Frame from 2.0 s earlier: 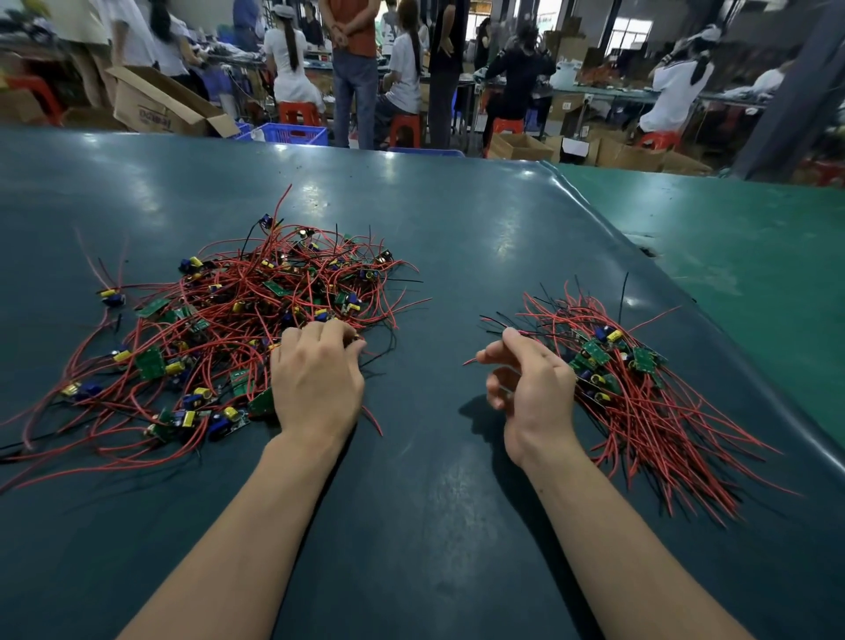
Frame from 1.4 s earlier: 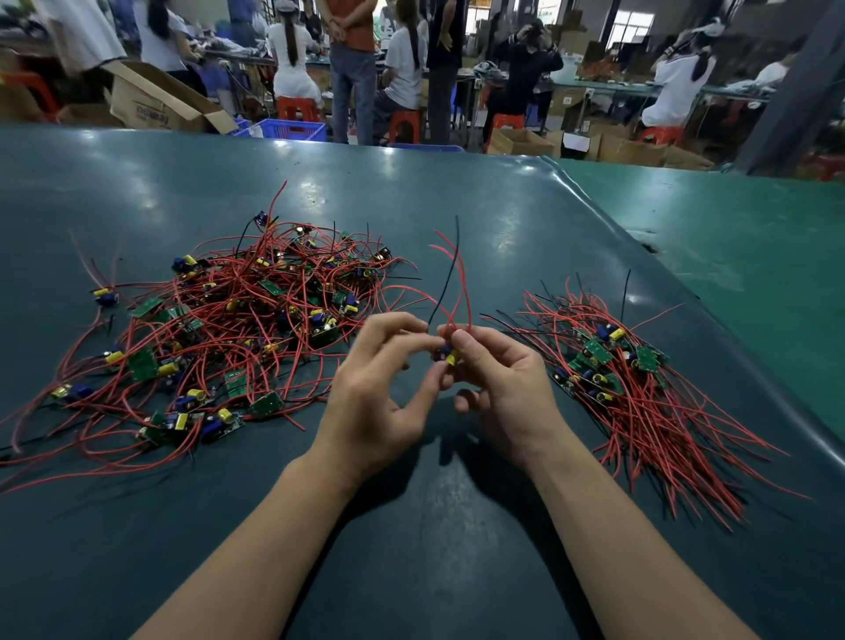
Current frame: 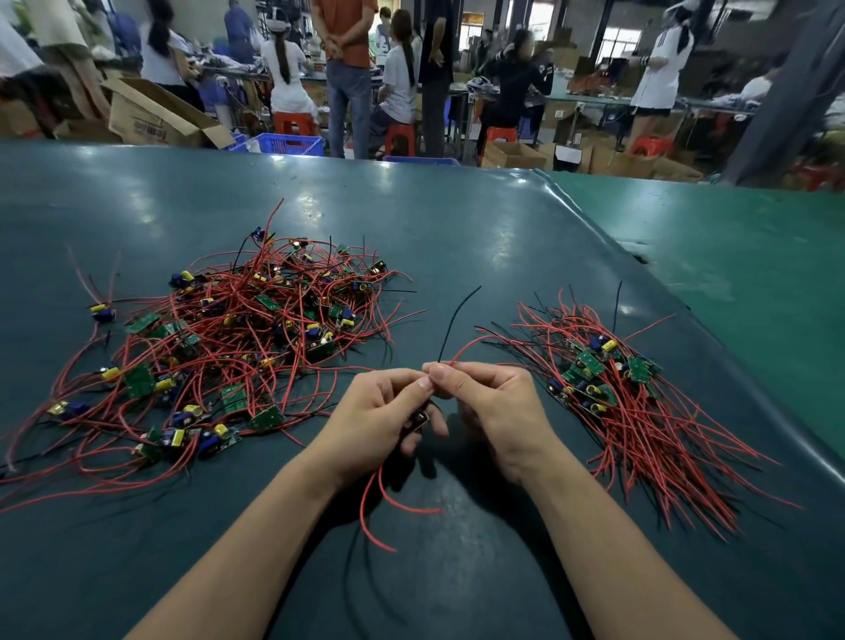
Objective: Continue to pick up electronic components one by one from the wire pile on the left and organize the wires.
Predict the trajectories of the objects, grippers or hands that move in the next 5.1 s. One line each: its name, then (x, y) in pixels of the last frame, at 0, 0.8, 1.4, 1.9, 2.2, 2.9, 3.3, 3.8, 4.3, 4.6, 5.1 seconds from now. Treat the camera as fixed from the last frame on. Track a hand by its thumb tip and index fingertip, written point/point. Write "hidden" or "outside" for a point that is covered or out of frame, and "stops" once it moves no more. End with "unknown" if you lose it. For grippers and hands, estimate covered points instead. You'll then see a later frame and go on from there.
small green circuit board with red and black wires: (417, 418) (421, 417) (416, 434) (407, 424) (411, 411) (401, 420) (384, 356) (428, 368) (435, 358) (441, 363) (432, 361)
left hand: (429, 379)/(447, 393) (434, 379)/(444, 410) (441, 398)/(447, 430) (427, 382)/(438, 410) (423, 373)/(437, 399) (424, 381)/(438, 409) (373, 331)/(370, 346) (442, 371)/(437, 364) (441, 387)/(437, 349) (447, 386)/(439, 356) (438, 379)/(432, 356)
right hand: (434, 372)/(425, 373) (435, 361)/(442, 374) (493, 333)/(497, 357) (523, 316)/(491, 339) (433, 366)/(416, 372) (536, 325)/(522, 332) (390, 402)/(392, 351) (436, 353)/(434, 352) (467, 337)/(453, 356) (448, 342)/(451, 360) (488, 336)/(470, 345)

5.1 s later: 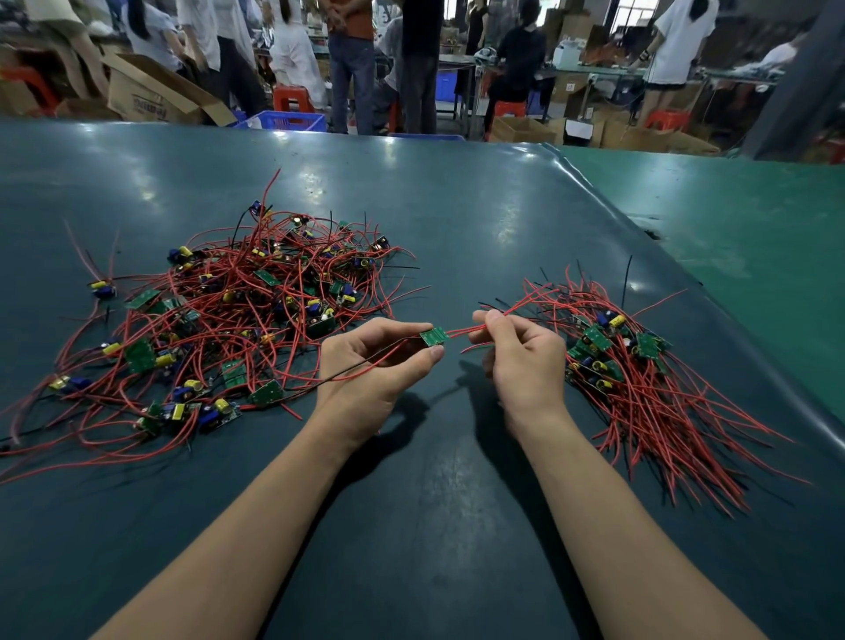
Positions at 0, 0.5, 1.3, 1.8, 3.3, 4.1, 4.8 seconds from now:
left hand: (439, 354)/(432, 331) (443, 361)/(437, 342) (440, 363)/(435, 342) (436, 360)/(432, 334) (362, 301)/(406, 347) (353, 316)/(349, 328) (252, 345)/(249, 319)
right hand: (491, 311)/(472, 321) (512, 312)/(498, 307) (557, 306)/(535, 308) (448, 320)/(430, 339) (415, 342)/(414, 354) (548, 307)/(525, 320) (509, 313)/(489, 329)

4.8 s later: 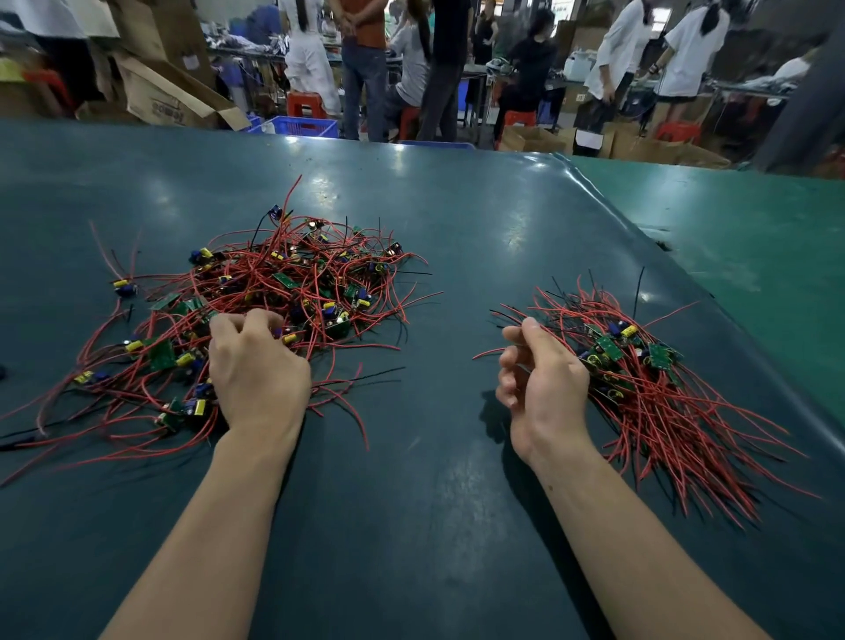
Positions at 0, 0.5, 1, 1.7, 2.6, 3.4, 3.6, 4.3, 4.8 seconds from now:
small green circuit board with red and black wires: hidden hidden hidden (473, 341) (403, 321) (461, 392) (455, 395) (458, 388) (453, 387)
left hand: (270, 345)/(268, 320) (345, 325)/(345, 309) (335, 307)/(326, 304) (458, 363)/(461, 340) (391, 312)/(404, 312) (469, 378)/(468, 388) (476, 385)/(462, 392) (468, 378)/(466, 385) (462, 376)/(461, 385)
right hand: (523, 321)/(503, 335) (510, 324)/(494, 339) (506, 325)/(491, 341) (479, 331)/(473, 318) (469, 355)/(448, 336) (490, 319)/(483, 351) (497, 313)/(481, 337) (537, 305)/(546, 345) (559, 302)/(568, 345)

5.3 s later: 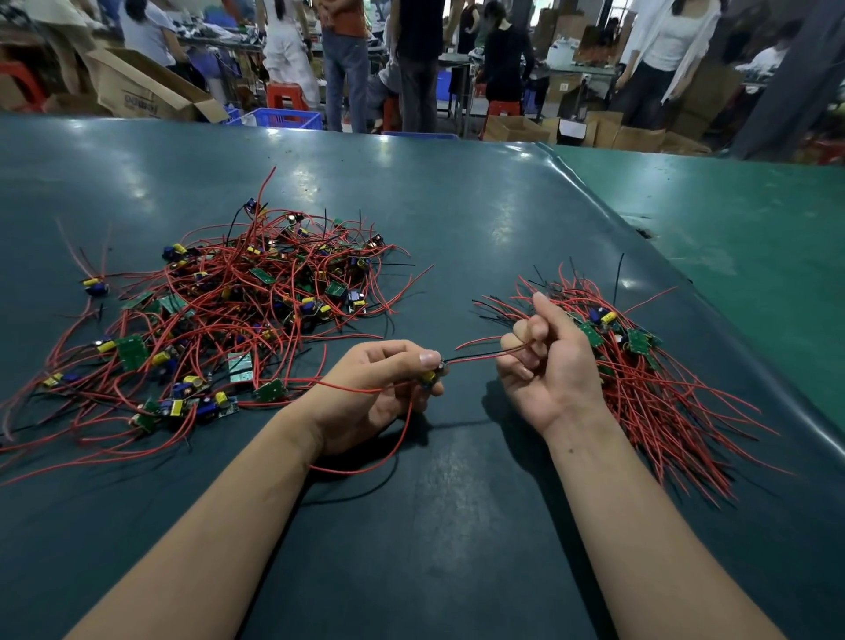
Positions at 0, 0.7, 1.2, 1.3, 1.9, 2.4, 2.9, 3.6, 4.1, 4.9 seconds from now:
small green circuit board with red and black wires: (430, 375) (433, 382) (406, 316) (398, 315) (424, 326) (430, 342) (414, 335) (419, 344) (427, 345) (427, 331)
left hand: (438, 361)/(435, 374) (447, 372)/(447, 378) (395, 325)/(407, 300) (395, 329)/(403, 298) (416, 330)/(425, 320) (434, 354)/(421, 333) (420, 342)/(402, 330) (421, 352)/(401, 339) (428, 355)/(410, 342) (418, 326)/(420, 326)
right hand: (533, 293)/(542, 330) (498, 301)/(482, 316) (437, 331)/(439, 303) (411, 352)/(414, 302) (436, 332)/(433, 335) (442, 325)/(433, 333) (498, 304)/(487, 325) (537, 305)/(529, 301) (552, 304)/(536, 307) (405, 347)/(418, 362)

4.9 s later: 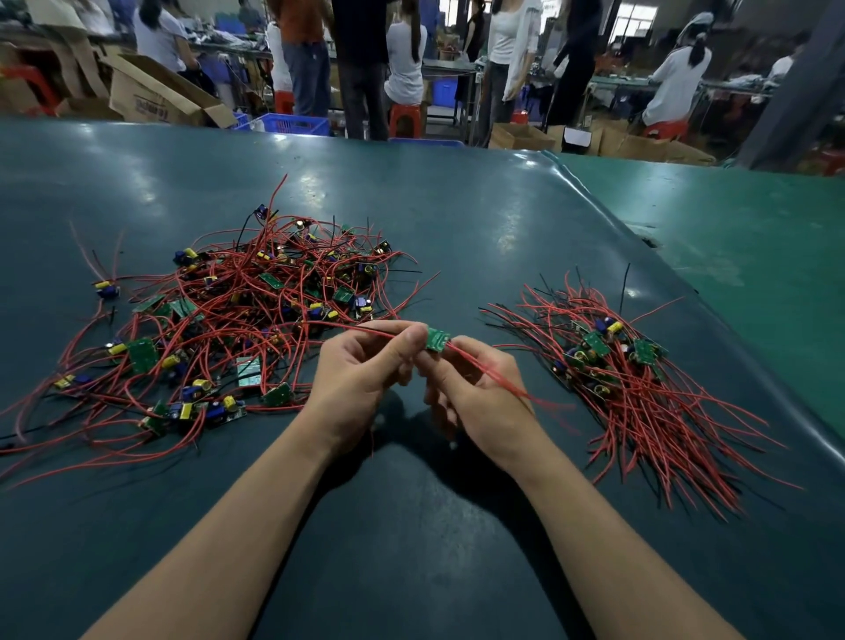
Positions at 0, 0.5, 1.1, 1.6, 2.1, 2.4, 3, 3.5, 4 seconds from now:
small green circuit board with red and black wires: hidden hidden hidden (303, 314) (463, 343) (447, 359) (434, 343) (445, 375) (430, 348)
left hand: (426, 334)/(428, 334) (366, 317)/(368, 326) (318, 332)/(280, 309) (312, 303)/(274, 286) (443, 365)/(458, 344) (447, 371)/(438, 336) (424, 344)/(427, 331) (432, 364)/(449, 355) (428, 348)/(426, 338)
right hand: (413, 355)/(426, 369) (588, 310)/(573, 319) (501, 325)/(488, 321) (475, 332)/(459, 331) (471, 322)/(452, 325) (455, 330)/(460, 339) (443, 334)/(442, 333) (438, 344)/(443, 346) (458, 330)/(466, 342)

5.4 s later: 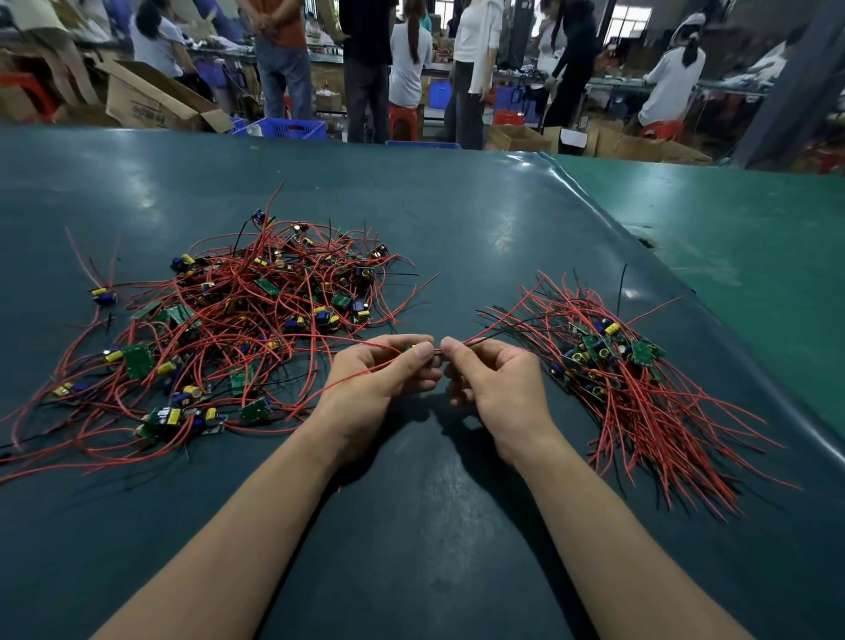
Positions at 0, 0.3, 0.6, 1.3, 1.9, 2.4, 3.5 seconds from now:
small green circuit board with red and black wires: (437, 354) (432, 347) (427, 344) (431, 350) (434, 354) (430, 352) (420, 374)
left hand: (428, 353)/(433, 344) (426, 348)/(432, 337) (423, 342)/(429, 334) (425, 346)/(433, 341) (428, 349)/(436, 343) (424, 347)/(430, 342) (423, 339)/(423, 364)
right hand: (441, 341)/(441, 364) (454, 329)/(446, 341) (474, 320)/(464, 333) (517, 315)/(501, 326) (532, 320)/(519, 333) (550, 317)/(545, 339) (427, 339)/(427, 378)

